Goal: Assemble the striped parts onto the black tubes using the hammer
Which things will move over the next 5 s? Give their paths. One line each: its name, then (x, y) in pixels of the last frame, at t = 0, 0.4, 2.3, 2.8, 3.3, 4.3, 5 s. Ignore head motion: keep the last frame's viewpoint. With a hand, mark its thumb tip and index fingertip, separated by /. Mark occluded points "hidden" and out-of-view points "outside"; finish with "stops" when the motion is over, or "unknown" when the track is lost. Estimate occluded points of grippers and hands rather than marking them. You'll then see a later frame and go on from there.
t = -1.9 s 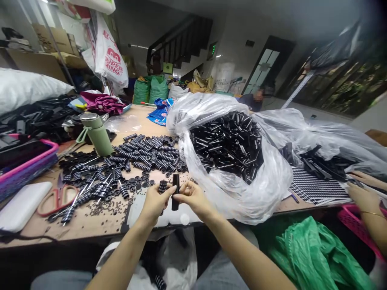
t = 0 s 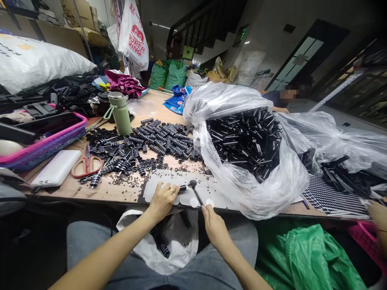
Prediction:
small hammer with black handle: (200, 201) (177, 206) (201, 183) stops
black plastic tube: hidden hidden hidden hidden hidden (215, 165) (186, 187)
striped roller part: hidden hidden hidden hidden hidden (172, 176) (178, 184)
left hand: (174, 196)/(182, 188) (183, 202)/(184, 186) unknown
right hand: (208, 206)/(207, 213) (183, 207)/(184, 216) unknown

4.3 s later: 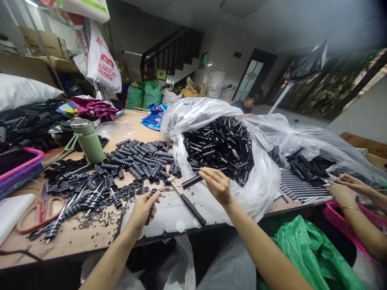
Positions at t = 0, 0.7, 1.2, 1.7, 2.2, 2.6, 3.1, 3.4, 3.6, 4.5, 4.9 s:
small hammer with black handle: (187, 201) (187, 201) (187, 201) (187, 201) (187, 201) (192, 208) (162, 244) (184, 209) (187, 205) (186, 218) (186, 218)
black plastic tube: (193, 180) (167, 211) (162, 225) (161, 224) (163, 214) (161, 214) (158, 247) (155, 278) outside hidden hidden
striped roller part: (151, 201) (158, 209) (154, 224) (156, 227) hidden hidden hidden hidden outside hidden hidden
striped roller part: hidden hidden hidden hidden hidden hidden hidden hidden hidden (172, 201) (150, 215)
left hand: (160, 193)/(161, 198) (167, 207)/(165, 209) (157, 203)/(162, 205) (161, 204)/(165, 205) (160, 217)/(164, 204) (154, 220)/(162, 211) (174, 229)/(167, 208) (165, 225)/(167, 221) (160, 192)/(158, 188) (181, 205)/(176, 209) (158, 197)/(162, 194)
right hand: (205, 178)/(198, 173) (164, 233)/(164, 190) (156, 258)/(163, 199) (157, 250)/(163, 200) (161, 225)/(166, 199) (194, 220)/(194, 223) (172, 253)/(170, 256) (188, 219)/(191, 224) (188, 215)/(192, 217) (183, 202)/(183, 198) (165, 234)/(165, 190)

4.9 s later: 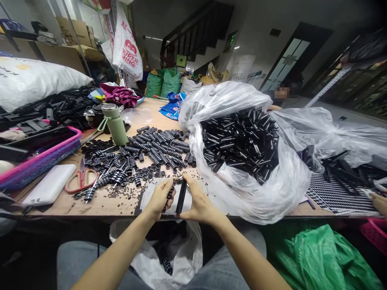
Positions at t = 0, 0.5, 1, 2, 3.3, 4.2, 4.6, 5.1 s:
small hammer with black handle: (202, 204) (202, 204) (202, 204) (202, 204) (186, 203) (217, 211) stops
black plastic tube: (181, 197) (176, 206) (175, 205) (173, 203) hidden hidden hidden hidden
striped roller part: (168, 196) (169, 205) (169, 207) (170, 204) hidden hidden hidden hidden
black plastic tube: hidden hidden hidden hidden hidden (216, 165) (189, 180) (192, 199)
striped roller part: hidden hidden hidden hidden hidden hidden (177, 191) (171, 198)
left hand: (176, 181)/(179, 179) (175, 186)/(180, 183) (176, 188)/(179, 192) (178, 189)/(181, 191) (178, 207)/(183, 198) unknown
right hand: (180, 214)/(183, 175) (172, 228)/(179, 183) (172, 224)/(177, 184) (167, 221)/(179, 185) (189, 208)/(190, 214) (218, 171)/(214, 170) (196, 196)/(191, 186) (184, 222)/(194, 178)

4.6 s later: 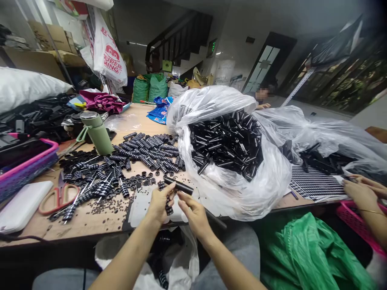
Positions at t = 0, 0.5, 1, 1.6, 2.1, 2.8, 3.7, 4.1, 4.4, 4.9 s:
small hammer with black handle: (209, 215) (209, 215) (209, 215) (195, 207) (188, 208) (190, 197) (196, 210) stops
black plastic tube: (178, 185) (181, 205) (168, 213) (165, 200) (165, 202) (164, 237) hidden hidden hidden hidden
striped roller part: (166, 199) (159, 207) (162, 214) hidden hidden hidden hidden hidden hidden hidden
black plastic tube: hidden hidden hidden hidden hidden hidden (193, 181) (176, 190) (171, 202) (164, 209)
striped roller part: hidden hidden hidden hidden hidden hidden (169, 183) (163, 191) (158, 207) (159, 211)
left hand: (177, 185)/(172, 190) (167, 188)/(171, 187) (168, 190)/(172, 196) (161, 207)/(168, 198) (164, 209)/(168, 197) (156, 181)/(155, 179) (178, 187)/(177, 177) (172, 189)/(172, 189) (164, 185)/(169, 182) (166, 190)/(169, 194)
right hand: (185, 202)/(181, 192) (174, 231)/(182, 183) (162, 242)/(171, 189) (178, 208)/(182, 195) (187, 208)/(188, 216) (188, 198)/(192, 203) (196, 181)/(197, 184) (171, 207)/(176, 170) (165, 231)/(175, 178) (158, 234)/(164, 188)

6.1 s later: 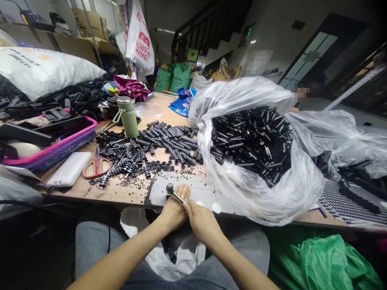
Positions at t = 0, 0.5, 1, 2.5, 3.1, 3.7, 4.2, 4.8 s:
small hammer with black handle: (186, 205) (204, 191) (217, 202) (217, 202) (217, 202) (208, 194) (201, 197) (197, 188)
black plastic tube: hidden hidden (219, 156) (187, 192) (187, 194) (181, 189) hidden hidden
striped roller part: hidden hidden (182, 155) (182, 191) (183, 194) hidden hidden hidden
left hand: (189, 202)/(193, 188) (175, 149)/(172, 148) (185, 154)/(186, 153) (188, 175)/(192, 176) (190, 177)/(192, 178) (178, 194)/(183, 187) (185, 203)/(186, 188) (165, 178)/(163, 172)
right hand: (185, 204)/(186, 208) (202, 190)/(204, 192) (223, 157)/(224, 160) (176, 212)/(192, 172) (182, 211)/(192, 175) (204, 194)/(207, 192) (200, 201)/(198, 210) (198, 189)/(201, 195)

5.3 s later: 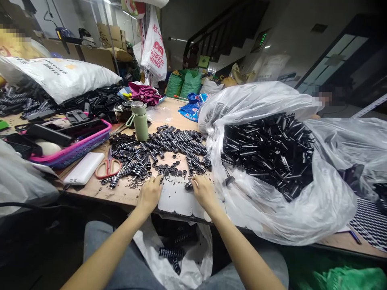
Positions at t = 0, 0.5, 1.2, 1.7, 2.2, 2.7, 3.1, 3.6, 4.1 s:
metal rod with striped rings: (160, 182) (167, 185) (156, 186) (161, 188) (160, 191) (160, 191) (146, 188) (159, 185) (164, 179)
left hand: (161, 184)/(162, 176) (172, 185)/(173, 182) (161, 185)/(163, 183) (167, 187)/(169, 179) (165, 188)/(166, 180) (164, 190)/(166, 181) (151, 186)/(153, 183) (163, 184)/(164, 177) (167, 176)/(169, 171)
right hand: (193, 181)/(192, 182) (177, 177)/(176, 172) (177, 173)/(174, 169) (168, 181)/(168, 175) (170, 177)/(171, 183) (166, 180)/(165, 185) (155, 178)/(155, 178) (165, 175)/(165, 177) (177, 172)/(175, 171)

